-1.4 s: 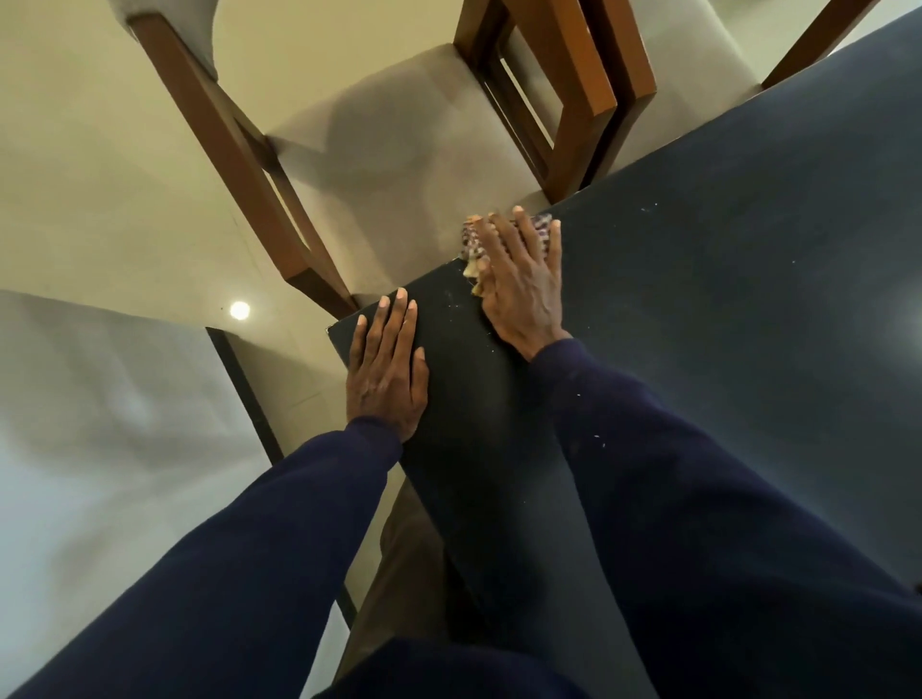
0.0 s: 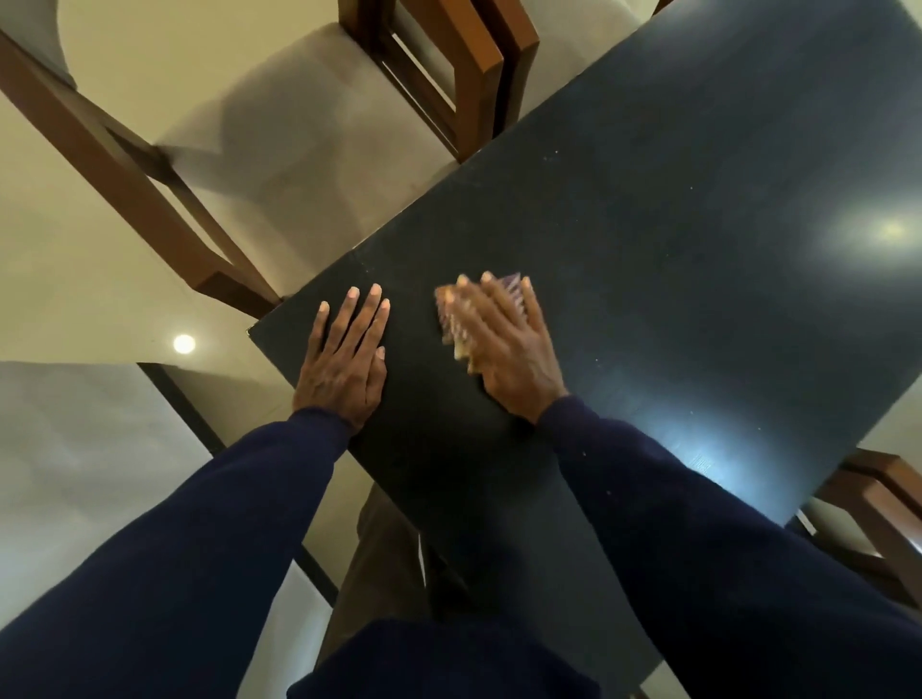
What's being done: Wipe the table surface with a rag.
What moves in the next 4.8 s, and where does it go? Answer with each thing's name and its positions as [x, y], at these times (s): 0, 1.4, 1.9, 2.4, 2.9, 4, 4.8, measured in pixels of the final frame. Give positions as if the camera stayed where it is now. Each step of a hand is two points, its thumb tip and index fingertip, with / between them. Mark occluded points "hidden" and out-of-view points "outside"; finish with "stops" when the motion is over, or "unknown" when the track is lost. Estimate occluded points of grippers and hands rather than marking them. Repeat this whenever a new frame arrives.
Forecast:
checkered rag: [480, 313] [386, 318] [557, 276] [615, 245] [601, 199] [552, 336] [544, 426]
left hand: [376, 347]/[376, 300] [353, 334]/[325, 292] [416, 315]/[417, 265] [442, 282]/[450, 237] [443, 283]/[448, 236] [461, 316]/[484, 275] [467, 329]/[498, 298]
right hand: [477, 348]/[464, 290] [393, 350]/[366, 297] [540, 293]/[551, 246] [602, 254]/[620, 214] [588, 218]/[596, 168] [536, 354]/[559, 307] [521, 438]/[555, 396]

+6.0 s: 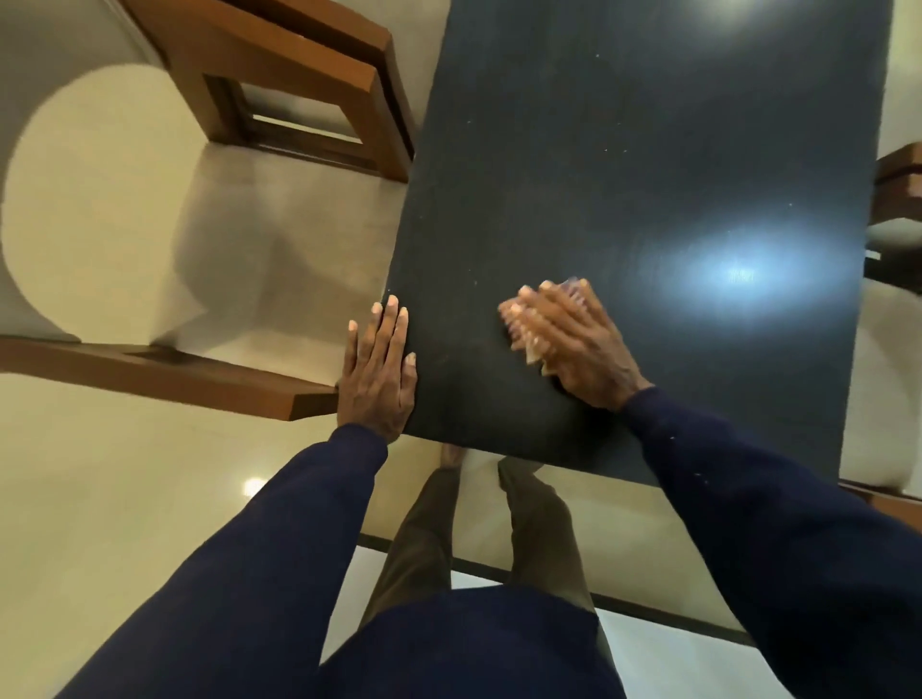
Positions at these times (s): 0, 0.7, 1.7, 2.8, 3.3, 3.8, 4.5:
checkered rag: [545, 320] [494, 299] [393, 333] [621, 371] [574, 396] [592, 297] [628, 323]
left hand: [406, 351]/[396, 310] [367, 384]/[357, 340] [340, 369]/[325, 331] [471, 333]/[470, 291] [482, 328]/[483, 287] [482, 327]/[483, 287] [554, 326]/[560, 286]
right hand: [544, 345]/[526, 299] [487, 327]/[478, 271] [398, 369]/[364, 316] [606, 397]/[614, 343] [568, 431]/[558, 377] [574, 325]/[585, 267] [604, 346]/[626, 290]

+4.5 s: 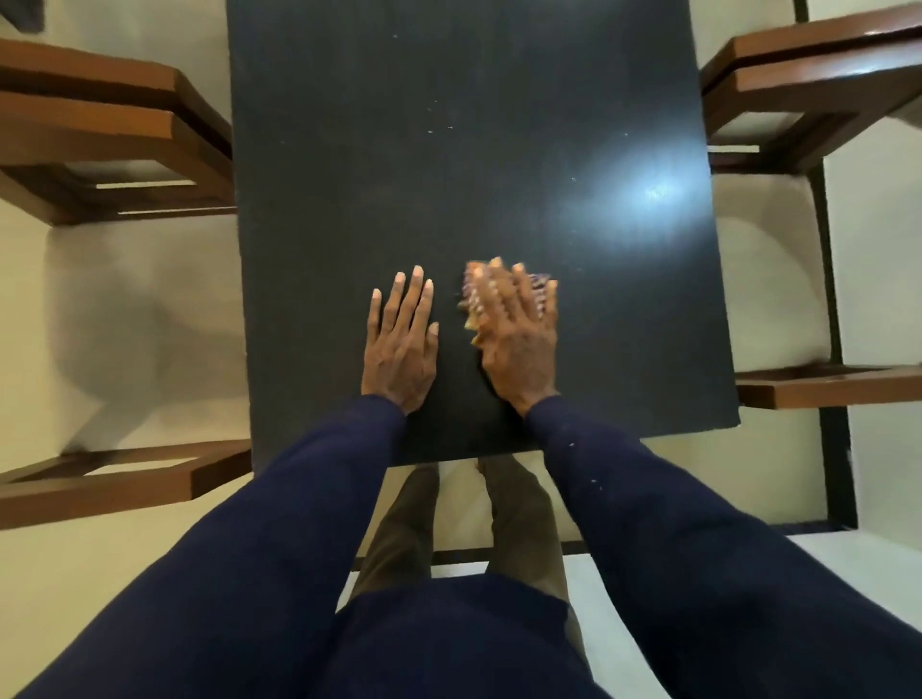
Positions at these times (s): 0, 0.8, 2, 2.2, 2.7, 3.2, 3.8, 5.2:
checkered rag: [501, 298] [590, 337] [549, 187] [590, 251] [526, 203] [485, 107] [436, 74] [435, 132]
left hand: [428, 324]/[422, 282] [518, 300]/[519, 255] [473, 253]/[465, 210] [469, 250]/[456, 208] [438, 234]/[418, 193] [404, 209]/[379, 169] [399, 208]/[371, 171] [394, 209]/[362, 173]
right hand: [488, 326]/[488, 268] [581, 367]/[582, 314] [541, 216]/[532, 158] [595, 278]/[572, 232] [537, 235]/[508, 179] [480, 135]/[465, 79] [438, 103]/[412, 48] [448, 151]/[411, 117]

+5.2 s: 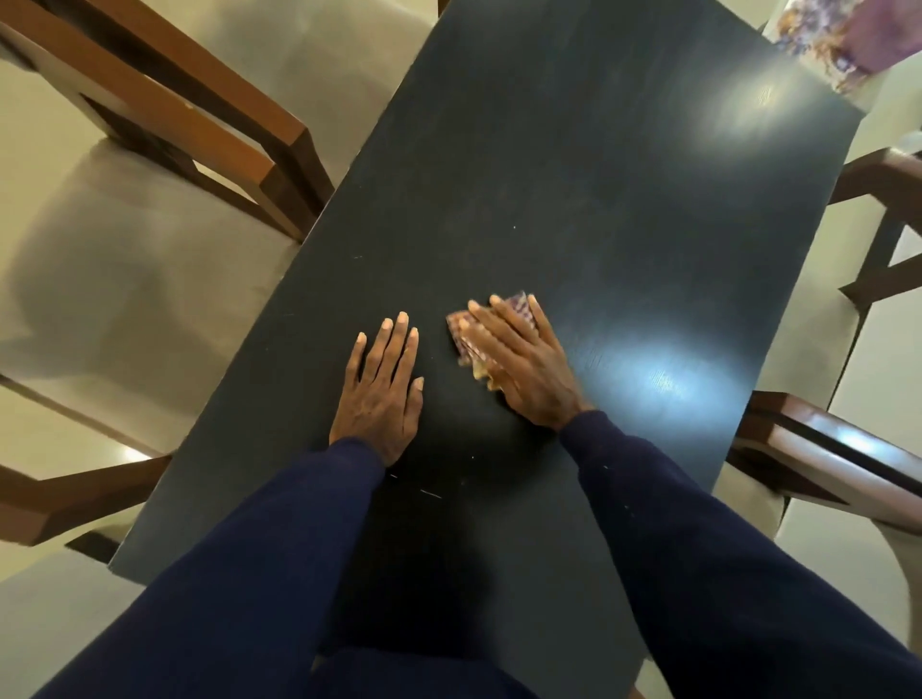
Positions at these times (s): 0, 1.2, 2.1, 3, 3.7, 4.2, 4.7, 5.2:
checkered rag: [491, 334] [527, 371] [608, 542] [690, 381] [661, 372] [663, 358] [570, 490] [568, 498]
left hand: [413, 378]/[404, 329] [416, 379]/[425, 336] [548, 441]/[568, 403] [534, 420]/[541, 377] [532, 419]/[538, 375] [534, 420]/[539, 376] [489, 410]/[493, 373] [406, 570]/[386, 530]
right hand: [493, 355]/[478, 311] [509, 388]/[518, 339] [591, 557]/[612, 515] [675, 390]/[692, 353] [642, 385]/[663, 343] [648, 366]/[660, 327] [567, 513]/[559, 471] [558, 524]/[554, 474]

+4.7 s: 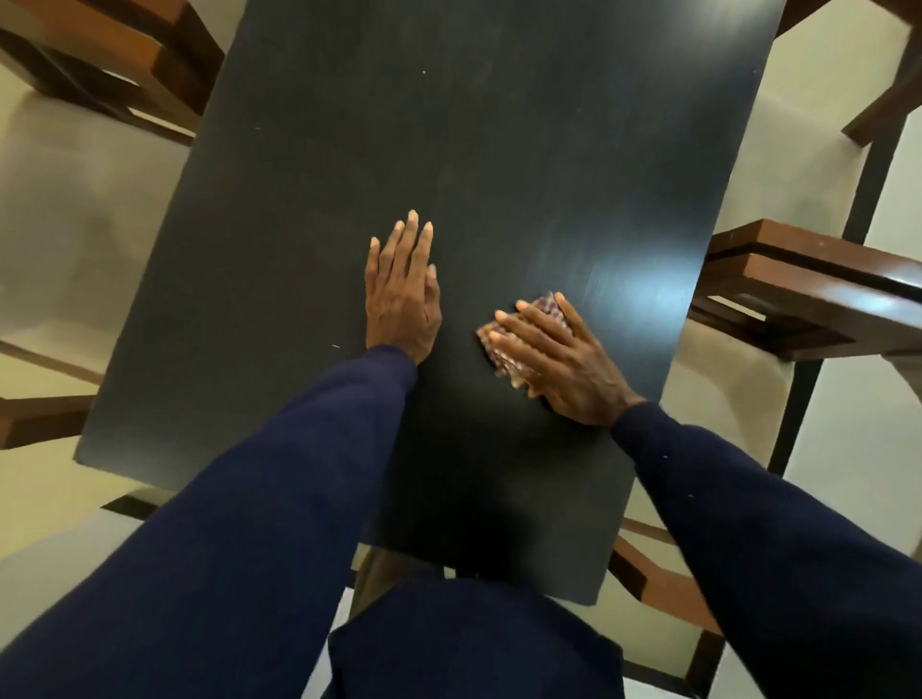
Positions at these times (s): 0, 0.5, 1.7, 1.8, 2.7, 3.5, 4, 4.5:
checkered rag: [523, 340] [520, 347] [534, 404] [494, 439] [492, 445] [528, 434] [477, 492] [548, 458]
left hand: [422, 265]/[419, 224] [361, 434]/[336, 398] [389, 452]/[363, 415] [387, 455]/[363, 418] [368, 454]/[338, 422] [373, 452]/[348, 418] [385, 453]/[367, 415] [400, 457]/[379, 419]
right hand: [525, 367]/[506, 321] [516, 378]/[500, 323] [521, 428]/[516, 379] [484, 468]/[472, 422] [507, 463]/[469, 441] [536, 456]/[505, 425] [483, 524]/[455, 485] [527, 485]/[529, 437]

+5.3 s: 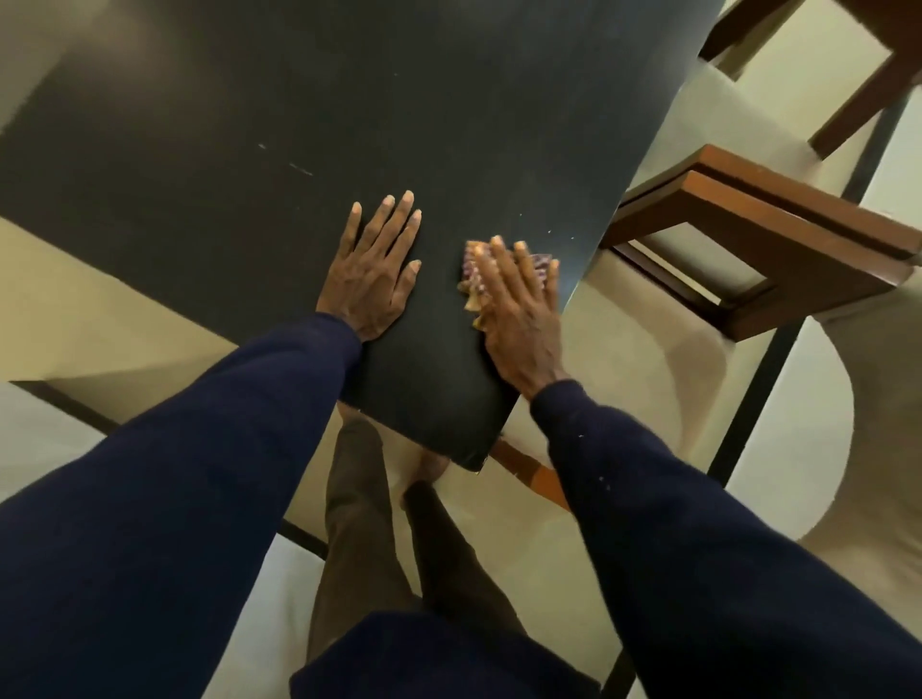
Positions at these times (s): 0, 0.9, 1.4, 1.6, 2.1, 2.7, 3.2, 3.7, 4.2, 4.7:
checkered rag: [503, 277] [561, 260] [516, 295] [563, 236] [596, 212] [610, 133] [623, 127] [636, 129] [642, 124] [541, 194]
left hand: [413, 256]/[411, 206] [436, 217]/[436, 173] [429, 214]/[436, 174] [432, 220]/[434, 178] [478, 170]/[479, 126] [486, 156]/[487, 113] [485, 159]/[487, 114] [486, 158]/[486, 114] [486, 156]/[486, 113] [473, 143]/[483, 102]
right hand: [476, 308]/[490, 247] [539, 290]/[551, 237] [502, 330]/[502, 271] [544, 252]/[559, 205] [580, 223]/[598, 185] [592, 154]/[606, 101] [604, 147]/[622, 91] [620, 149]/[638, 92] [628, 141]/[644, 90] [526, 227]/[531, 164]

